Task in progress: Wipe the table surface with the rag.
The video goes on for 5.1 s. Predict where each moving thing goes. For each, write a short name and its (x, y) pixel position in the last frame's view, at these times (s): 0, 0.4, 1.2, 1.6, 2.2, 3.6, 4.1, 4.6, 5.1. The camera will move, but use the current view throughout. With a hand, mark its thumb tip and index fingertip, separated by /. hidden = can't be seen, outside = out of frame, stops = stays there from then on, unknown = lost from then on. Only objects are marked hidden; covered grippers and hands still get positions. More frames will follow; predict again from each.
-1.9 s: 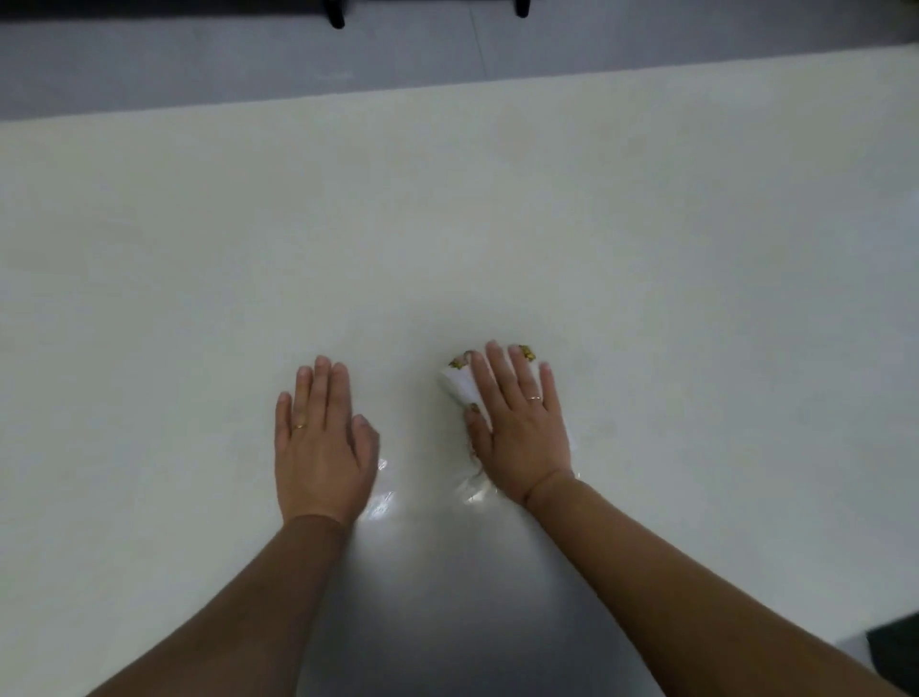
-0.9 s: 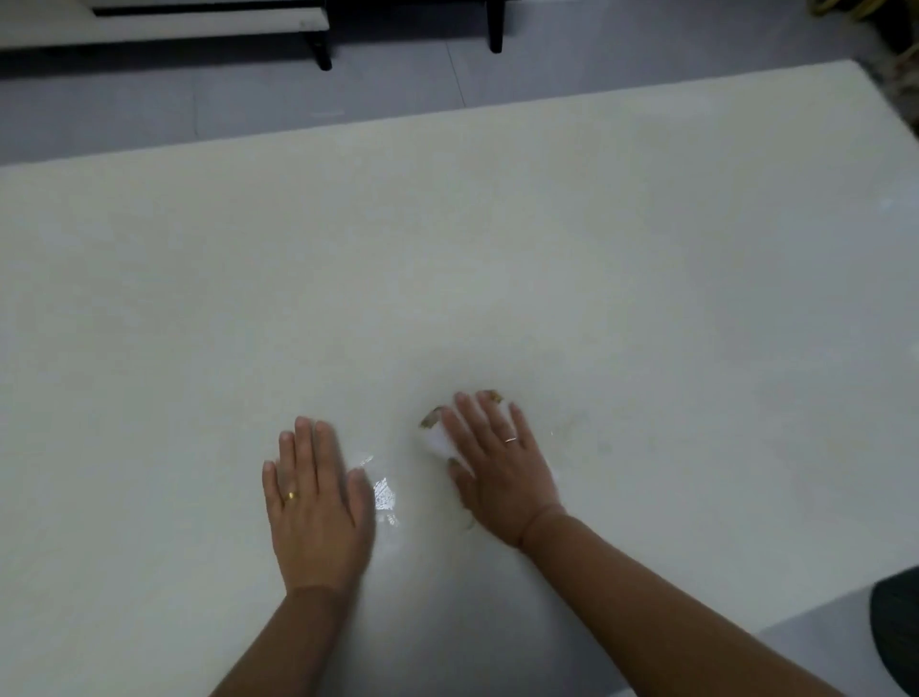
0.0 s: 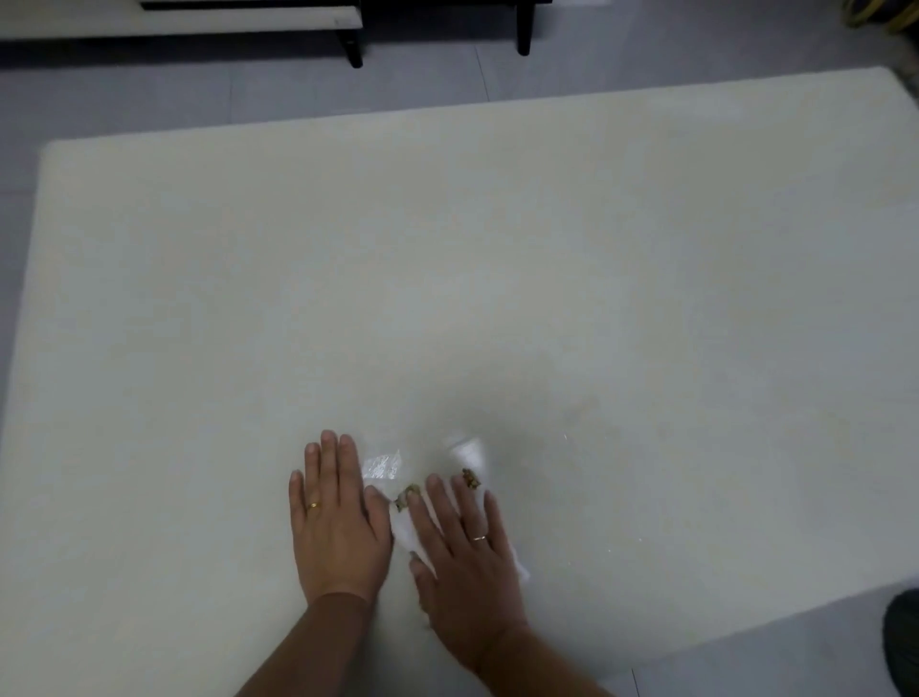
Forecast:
white patterned rag: (454, 535) (491, 554) (576, 592) (602, 600) (690, 557) (607, 419) (594, 362) (583, 327) (555, 350)
left hand: (366, 487)/(341, 442) (366, 486)/(338, 442) (381, 492)/(341, 447) (505, 510)/(472, 460) (506, 506)/(470, 456) (500, 512)/(469, 457) (500, 515)/(470, 460) (500, 517)/(471, 459) (525, 403)/(498, 368)
right hand: (416, 560)/(417, 493) (448, 560)/(470, 499) (549, 595)/(554, 533) (576, 610)/(568, 545) (662, 564)/(655, 508) (582, 424)/(578, 379) (567, 366)/(571, 323) (557, 327)/(570, 287) (519, 356)/(532, 310)

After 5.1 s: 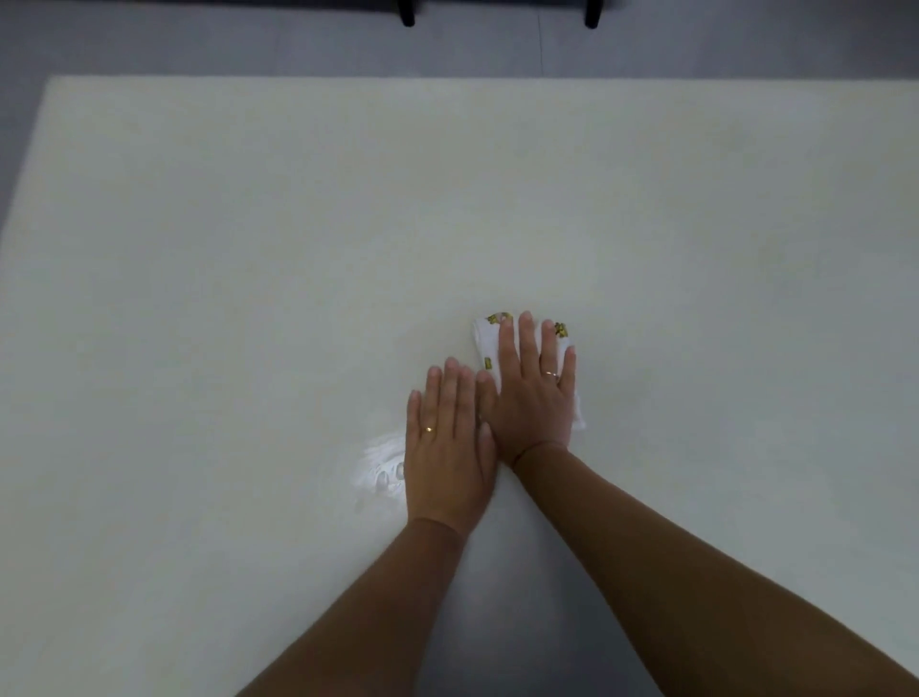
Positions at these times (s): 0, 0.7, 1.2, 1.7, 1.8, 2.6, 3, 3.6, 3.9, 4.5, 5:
white patterned rag: (528, 369) (512, 322) (501, 288) (486, 257) (497, 247) (538, 179) (554, 143) (547, 131) (546, 120) (585, 120) (583, 138)
left hand: (477, 424)/(460, 380) (478, 428)/(454, 381) (477, 431)/(456, 380) (486, 424)/(462, 373) (500, 385)/(472, 337) (500, 312)/(469, 267) (498, 314)/(467, 269) (515, 264)/(480, 226) stops
right hand: (488, 369)/(512, 320) (476, 324)/(497, 278) (465, 292)/(482, 245) (451, 268)/(455, 221) (471, 259)/(465, 214) (502, 173)/(524, 134) (529, 133)/(549, 100) (511, 117)/(534, 85) (521, 116)/(520, 83) (567, 114)/(563, 79) (562, 138)/(556, 103)

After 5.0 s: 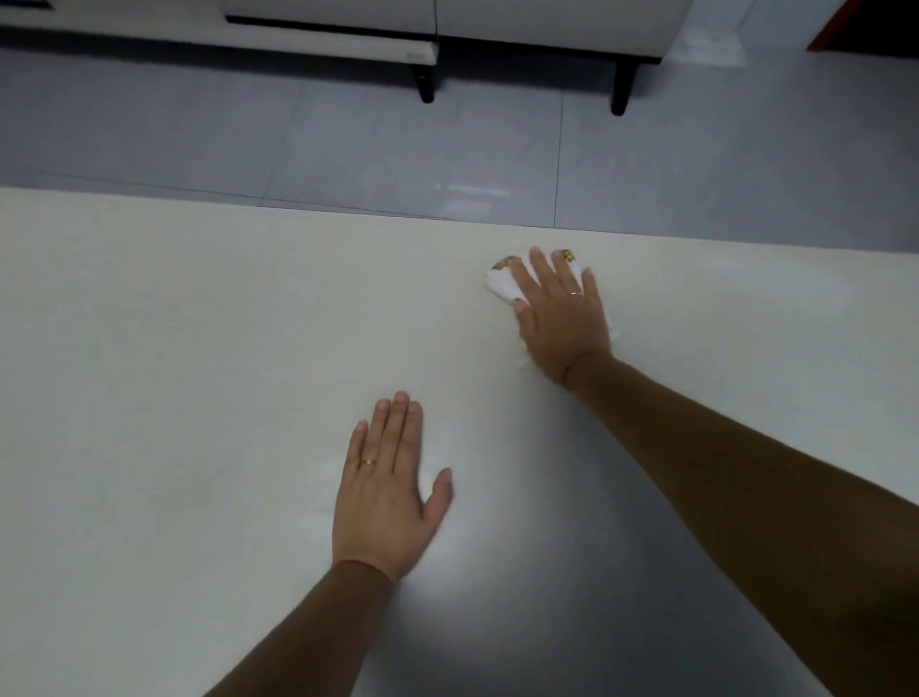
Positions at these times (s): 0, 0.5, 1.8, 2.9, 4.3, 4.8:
white patterned rag: (550, 302) (553, 362) (651, 438) (627, 560) outside outside
left hand: (441, 466)/(410, 406) (441, 464)/(409, 403) (500, 556)/(470, 491) (496, 556)/(469, 487) outside/(477, 660) outside/(469, 666)
right hand: (524, 300)/(523, 258) (526, 369)/(518, 321) (614, 428)/(635, 380) (584, 547)/(610, 492) outside/(667, 642) outside

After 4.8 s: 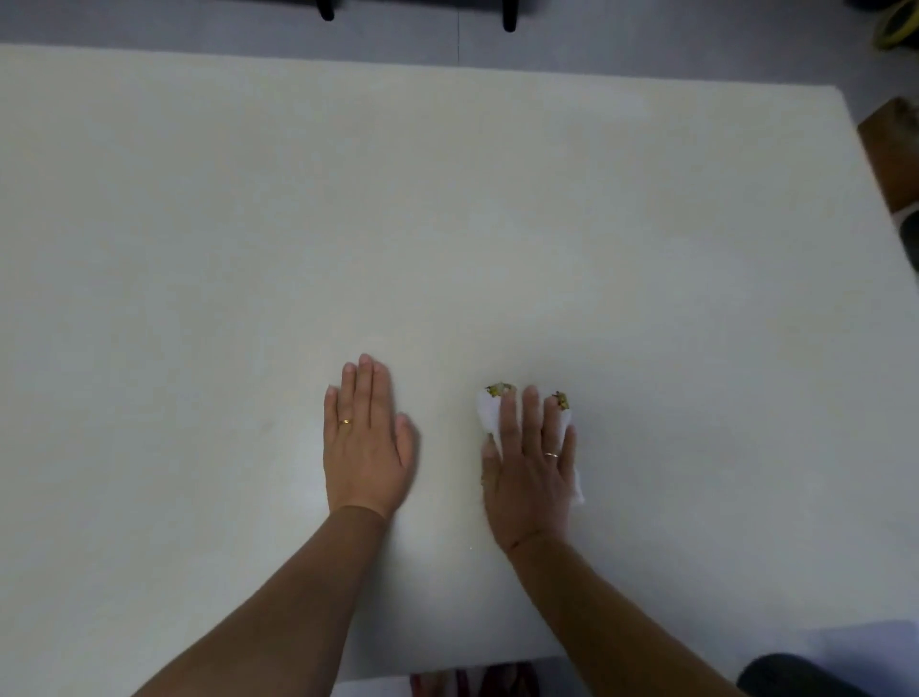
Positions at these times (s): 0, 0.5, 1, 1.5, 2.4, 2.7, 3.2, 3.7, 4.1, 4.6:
white patterned rag: (528, 443) (533, 495) (539, 574) (589, 602) (574, 575) (598, 586) (602, 582) (607, 578) (652, 531) (625, 464)
left hand: (397, 413)/(374, 368) (396, 506)/(367, 458) (391, 508)/(365, 459) (397, 506)/(365, 456) (547, 555)/(549, 562) (560, 572)/(555, 600) (503, 503)/(478, 450) (488, 499)/(456, 444) stops
right hand: (494, 443)/(513, 398) (497, 495)/(521, 446) (500, 574)/(523, 518) (539, 605)/(569, 541) (604, 569)/(581, 550) (644, 580)/(639, 581) (560, 578)/(581, 516) (561, 567)/(591, 514) (616, 514)/(651, 472) (582, 445)/(619, 412)

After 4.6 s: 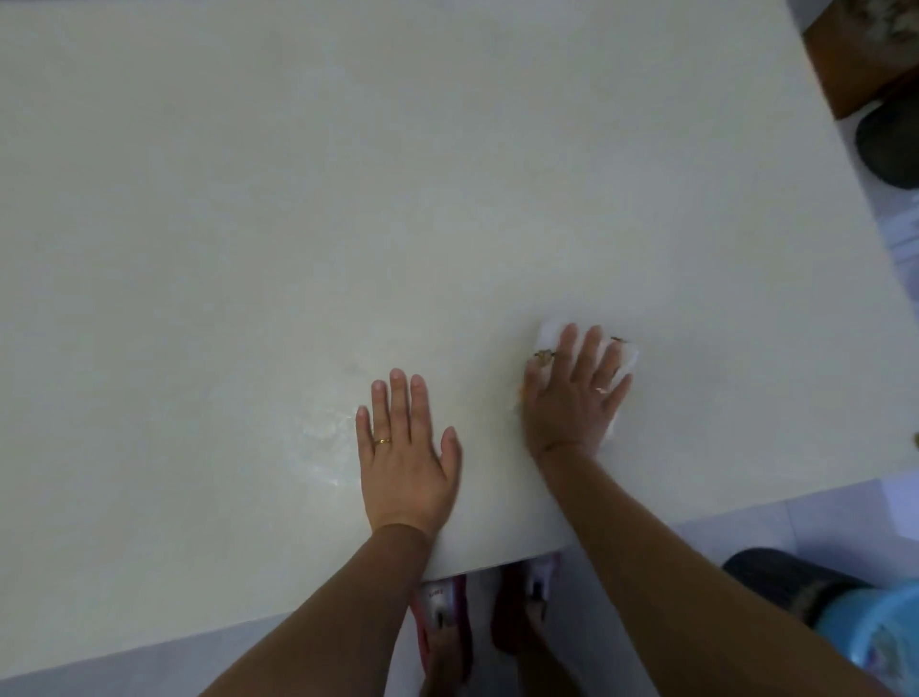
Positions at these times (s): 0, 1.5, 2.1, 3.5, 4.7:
white patterned rag: (576, 378) (555, 254) (504, 217) (526, 120) (458, 64)
left hand: (443, 428)/(409, 380) (451, 294)/(421, 251) (450, 298)/(421, 255) (465, 201)/(438, 158) (460, 179)/(431, 143)
right hand: (532, 365)/(568, 330) (517, 245)/(547, 209) (469, 214)/(486, 173) (494, 113)/(507, 76) (438, 73)/(423, 38)

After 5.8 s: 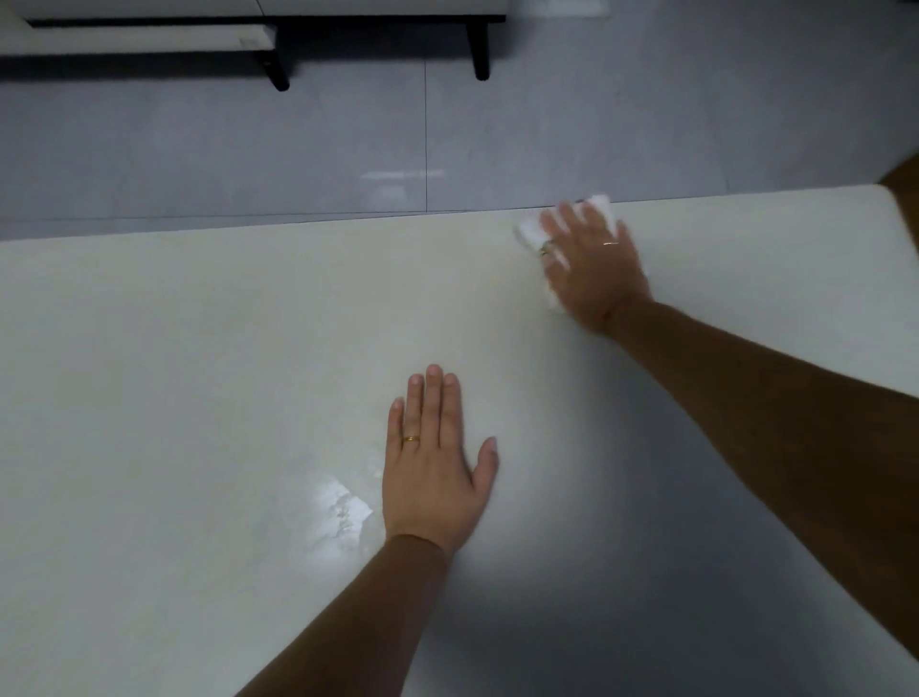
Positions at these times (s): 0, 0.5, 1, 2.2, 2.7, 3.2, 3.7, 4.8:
white patterned rag: (579, 253) (604, 296) (600, 376) (684, 495) (679, 577) (676, 638) outside outside
left hand: (485, 435)/(445, 377) (484, 436)/(440, 377) (538, 519)/(489, 462) (540, 529)/(489, 466) outside/(567, 683) outside/(567, 687) outside outside
right hand: (555, 255)/(553, 211) (582, 308)/(572, 262) (579, 401)/(560, 348) (640, 487)/(663, 433) (635, 572)/(656, 511) (633, 630)/(654, 564) outside/(660, 646) outside

